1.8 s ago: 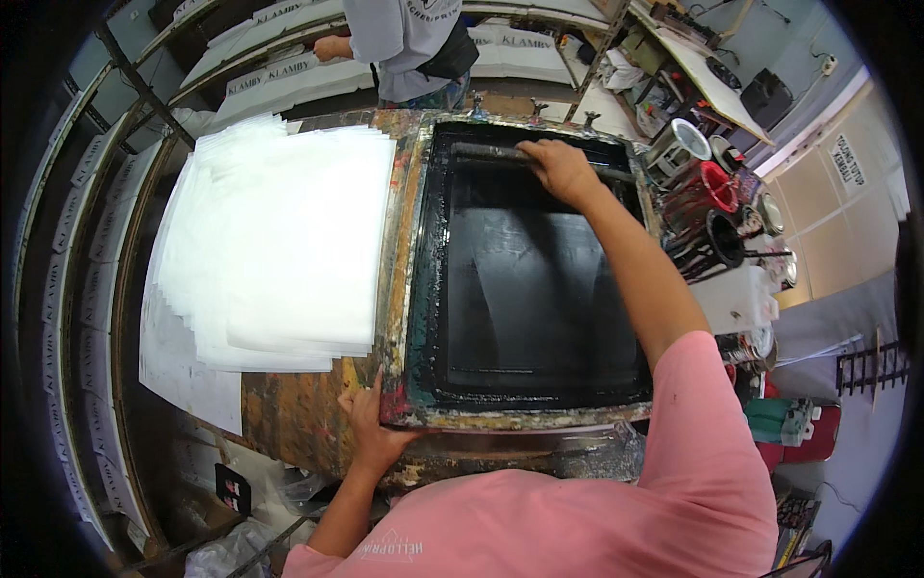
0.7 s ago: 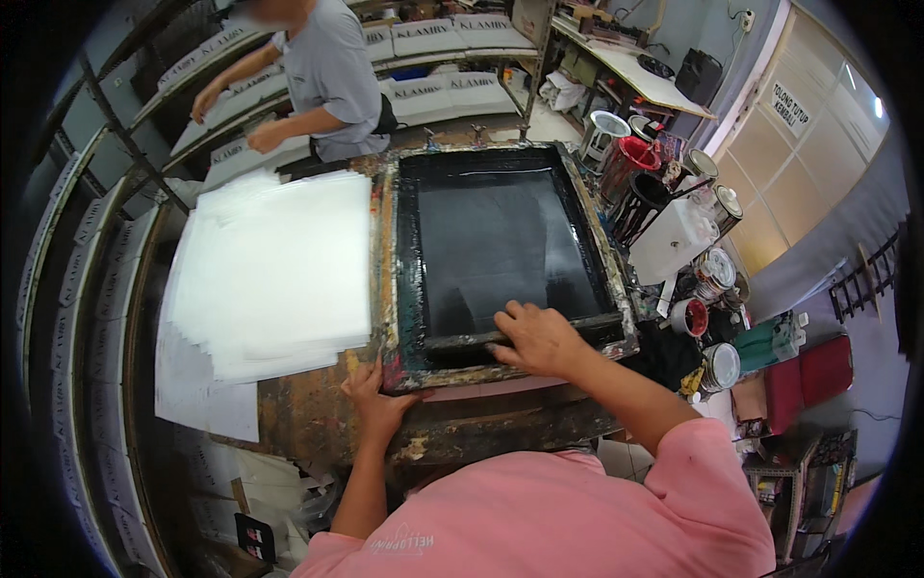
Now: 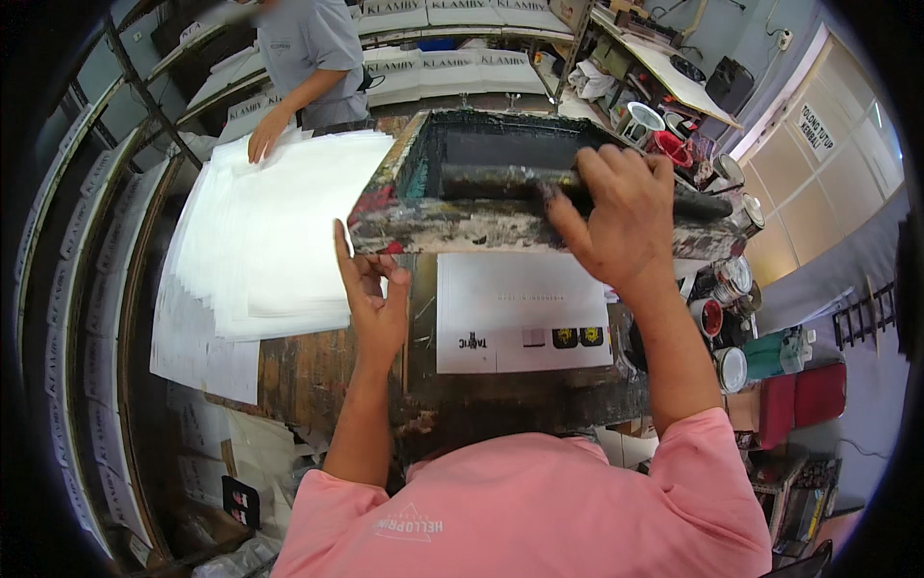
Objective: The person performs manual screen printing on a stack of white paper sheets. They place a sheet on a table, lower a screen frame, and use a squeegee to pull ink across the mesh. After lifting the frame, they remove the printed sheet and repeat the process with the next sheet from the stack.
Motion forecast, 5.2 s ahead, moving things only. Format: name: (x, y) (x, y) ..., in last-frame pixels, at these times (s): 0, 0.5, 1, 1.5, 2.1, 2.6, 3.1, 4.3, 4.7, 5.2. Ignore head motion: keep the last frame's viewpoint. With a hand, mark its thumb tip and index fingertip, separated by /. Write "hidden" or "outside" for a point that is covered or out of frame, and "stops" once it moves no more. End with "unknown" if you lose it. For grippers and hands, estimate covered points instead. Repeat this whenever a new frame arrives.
paint-stained wooden screen frame: (527, 181) (521, 76) (514, 79) (526, 127) (548, 118) (580, 111) hidden (516, 240) (520, 230) (547, 210)
ink-covered squeegee: (577, 185) (563, 33) (560, 35) (582, 85) (587, 79) hidden hidden (523, 191) (538, 210) (585, 273)
white paper sheet: (520, 289) (517, 243) (457, 238) (305, 224) (290, 216) (290, 216) (290, 216) (290, 216) hidden hidden
white paper sheet: hidden hidden hidden hidden (351, 233) (516, 247) (520, 246) hidden hidden hidden
left hand: (408, 267)/(349, 228) (449, 158)/(443, 150) (334, 199)/(332, 204) (242, 241)/(221, 224) (394, 249)/(383, 240) (574, 366)/(556, 289) (584, 374)/(579, 304) (444, 390)/(397, 337) (446, 378)/(393, 320) (425, 310)/(360, 265)
right hand: (553, 200)/(584, 178) (560, 48)/(567, 29) (560, 36)/(565, 19) (565, 75)/(591, 69) (551, 73)/(585, 73) (572, 68)/(632, 118) unknown

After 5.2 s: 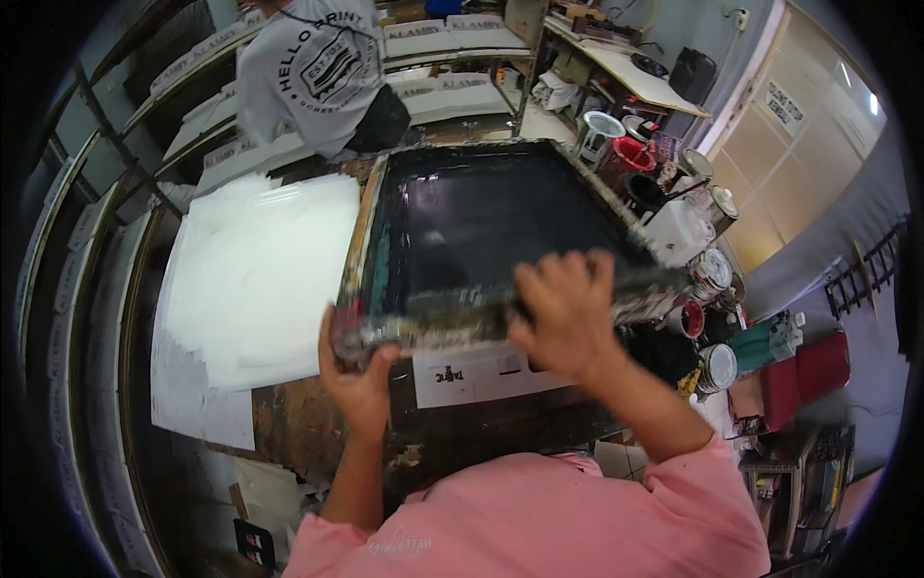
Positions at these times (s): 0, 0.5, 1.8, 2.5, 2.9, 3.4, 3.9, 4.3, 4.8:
paint-stained wooden screen frame: (498, 238) (458, 122) (470, 152) (491, 156) (493, 128) (491, 215) (486, 255) stops
ink-covered squeegee: (541, 296) (500, 70) (533, 106) (509, 103) (520, 144) (530, 185) (493, 181) (487, 186) (508, 284)
white paper sheet: hidden (489, 276) (260, 266) hidden hidden hidden hidden hidden hidden
white paper sheet: hidden hidden (294, 301) (497, 260) (501, 263) (506, 298) hidden hidden hidden
left hand: (392, 348)/(330, 309) (406, 194)/(403, 190) (357, 320)/(351, 297) (552, 381)/(542, 310) (573, 383)/(564, 315) (371, 303)/(306, 248) (434, 405)/(376, 359) (436, 411)/(377, 364) (428, 406)/(379, 366)
right hand: (514, 311)/(524, 278) (493, 72)/(522, 61) (509, 116)/(538, 101) (482, 95)/(539, 121) (506, 86)/(549, 108) (507, 199)/(520, 145) (488, 191)/(476, 177) (473, 194)/(467, 179) (488, 304)/(491, 281)

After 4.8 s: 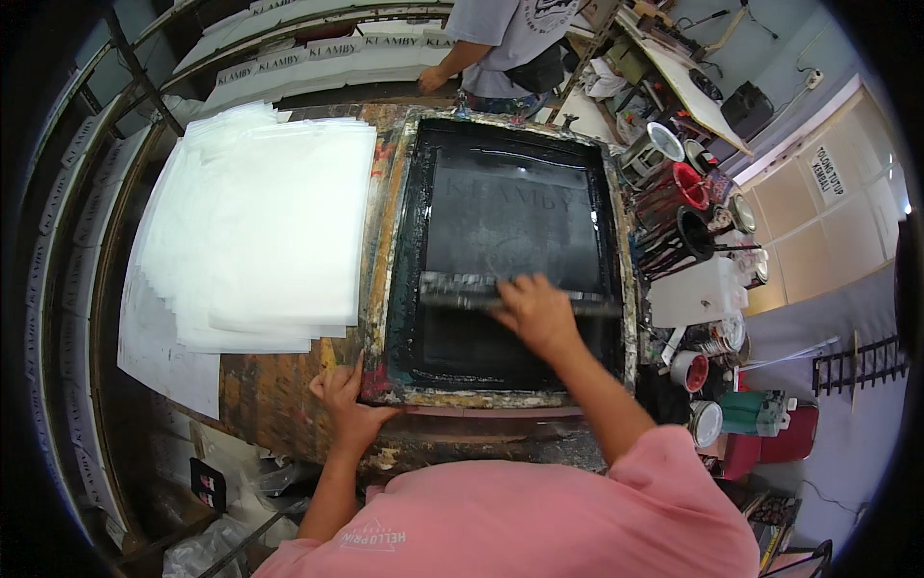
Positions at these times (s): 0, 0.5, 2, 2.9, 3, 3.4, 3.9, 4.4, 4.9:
paint-stained wooden screen frame: (502, 260) (512, 262) (535, 93) (550, 150) (546, 155) (562, 153) (554, 151) (548, 149) (516, 270)
ink-covered squeegee: (523, 298) (532, 369) (618, 55) (632, 126) (638, 119) (548, 101) (564, 94) (578, 89) (530, 362)
white paper sheet: hidden hidden (442, 245) (248, 220) (248, 220) hidden hidden hidden hidden
white paper sheet: hidden hidden hidden (300, 270) (298, 256) (470, 266) (516, 270) (513, 293) (513, 293)
left hand: (409, 409)/(363, 358) (415, 392)/(362, 339) (326, 186)/(323, 193) (343, 280)/(336, 256) (340, 264)/(339, 252) (521, 394)/(514, 312) (559, 410)/(563, 340) (541, 356)/(530, 296) (413, 398)/(365, 336)
right hand: (496, 314)/(505, 290) (504, 386)/(518, 364) (618, 56)/(621, 30) (620, 112)/(645, 98) (617, 116)/(639, 96) (628, 101)/(654, 142) unknown

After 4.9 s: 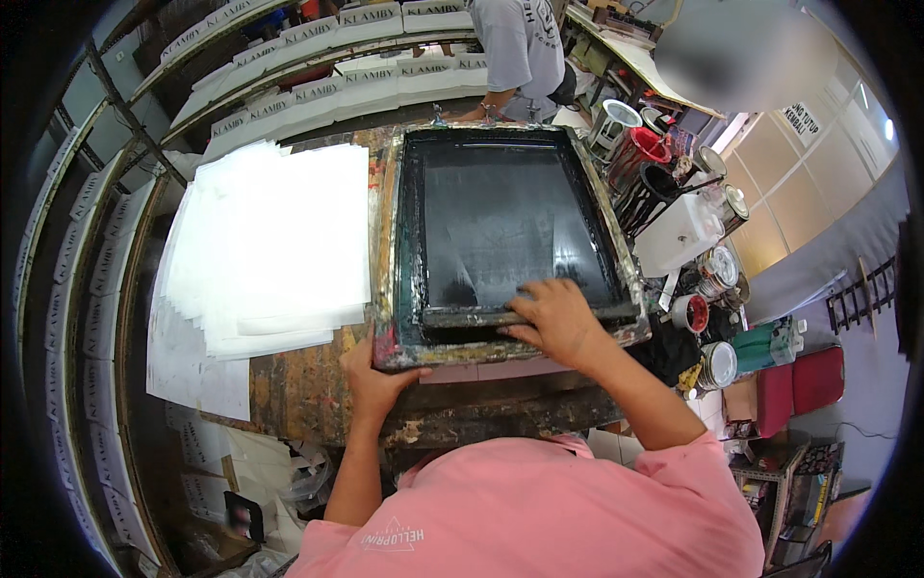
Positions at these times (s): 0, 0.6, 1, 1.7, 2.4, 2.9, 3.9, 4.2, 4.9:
paint-stained wooden screen frame: (502, 238) (495, 243) (498, 235) (490, 165) (485, 58) (475, 115) (493, 104) (492, 107) hidden
ink-covered squeegee: (528, 315) (498, 204) (502, 186) (548, 130) (544, 93) (541, 68) (552, 62) (467, 62) hidden
white paper sheet: (501, 256) (501, 256) (501, 256) (501, 256) (484, 236) (313, 244) (276, 149) hidden hidden
white paper sheet: hidden hidden hidden hidden hidden hidden (302, 245) (389, 258) (494, 254)
left hand: (430, 370)/(381, 321) (430, 399)/(381, 353) (433, 387)/(376, 330) (371, 229)/(317, 206) (382, 170)/(377, 178) (207, 256)/(205, 264) (326, 257)/(330, 254) (493, 350)/(469, 286) (583, 380)/(576, 315)
right hand: (513, 334)/(514, 306) (482, 217)/(484, 199) (484, 200)/(491, 188) (535, 135)/(561, 124) (518, 26)/(549, 35) (532, 63)/(559, 50) (526, 61)/(564, 69) (519, 42)/(552, 72) unknown

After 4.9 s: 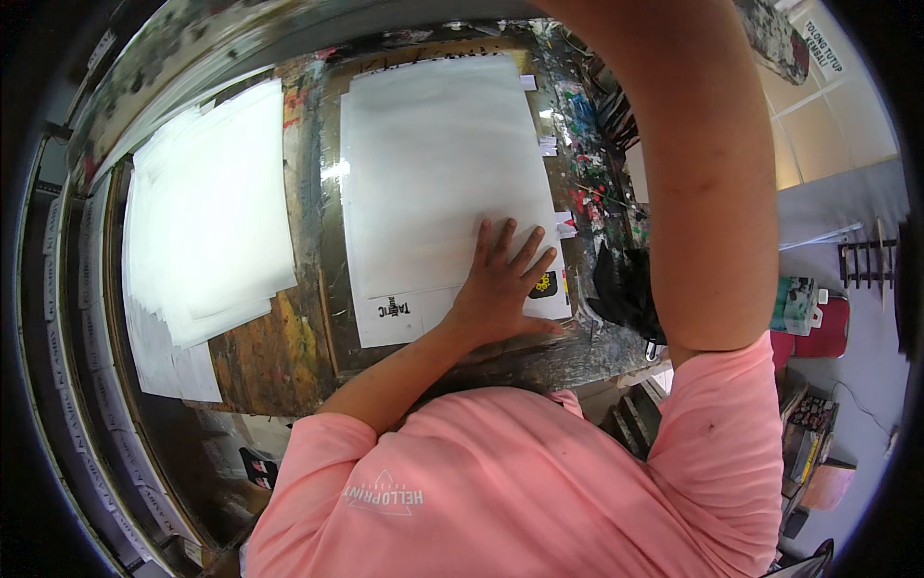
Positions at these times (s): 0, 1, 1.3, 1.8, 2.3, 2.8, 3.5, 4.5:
paint-stained wooden screen frame: hidden (440, 168) (442, 170) (446, 174) (452, 166) (394, 156) outside (311, 9)
ink-covered squeegee: hidden (445, 56) (443, 65) (456, 145) (471, 260) (458, 194) outside outside
white paper sheet: (448, 173) hidden hidden hidden hidden (415, 312) (450, 173) (454, 179)
left hand: (557, 332)/(548, 250) (382, 345)/(317, 296) (385, 358)/(318, 304) (371, 349)/(324, 319) (363, 331)/(319, 299) (269, 291)/(214, 247) (365, 84)/(360, 76) (363, 96)/(357, 87)

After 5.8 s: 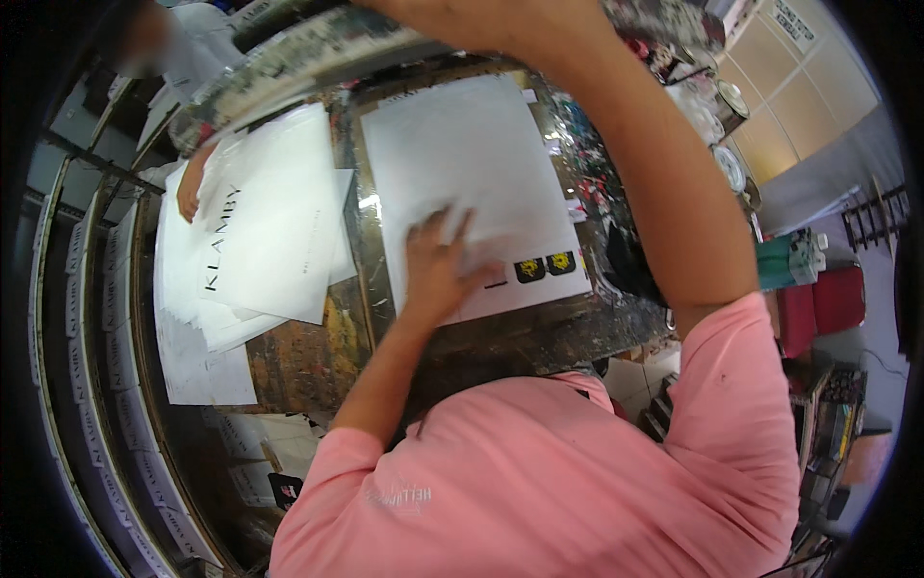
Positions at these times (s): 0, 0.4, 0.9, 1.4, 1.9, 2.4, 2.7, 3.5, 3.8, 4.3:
paint-stained wooden screen frame: (361, 40) (364, 38) (385, 60) (471, 171) (464, 170) (460, 154) (436, 135) (345, 5) (350, 64) (387, 84)
ink-covered squeegee: hidden hidden (372, 21) (503, 273) (455, 113) (509, 230) (494, 179) outside outside (442, 10)
white paper sheet: (462, 188) (467, 178) (468, 180) hidden hidden hidden hidden (469, 181) (388, 213) (240, 231)
left hand: (471, 262)/(450, 212) (553, 305)/(532, 234) (427, 231)/(366, 176) (406, 332)/(361, 297) (413, 348)/(364, 307) (405, 323)/(351, 286) (348, 267)/(293, 239) (360, 111)/(356, 107) (253, 221)/(258, 225) (277, 252)/(255, 230)
right hand: outside outside (399, 10)/(461, 5) (493, 301)/(484, 269) (442, 132)/(443, 114) (487, 249)/(493, 227) (471, 210)/(481, 165) outside outside (416, 4)/outside

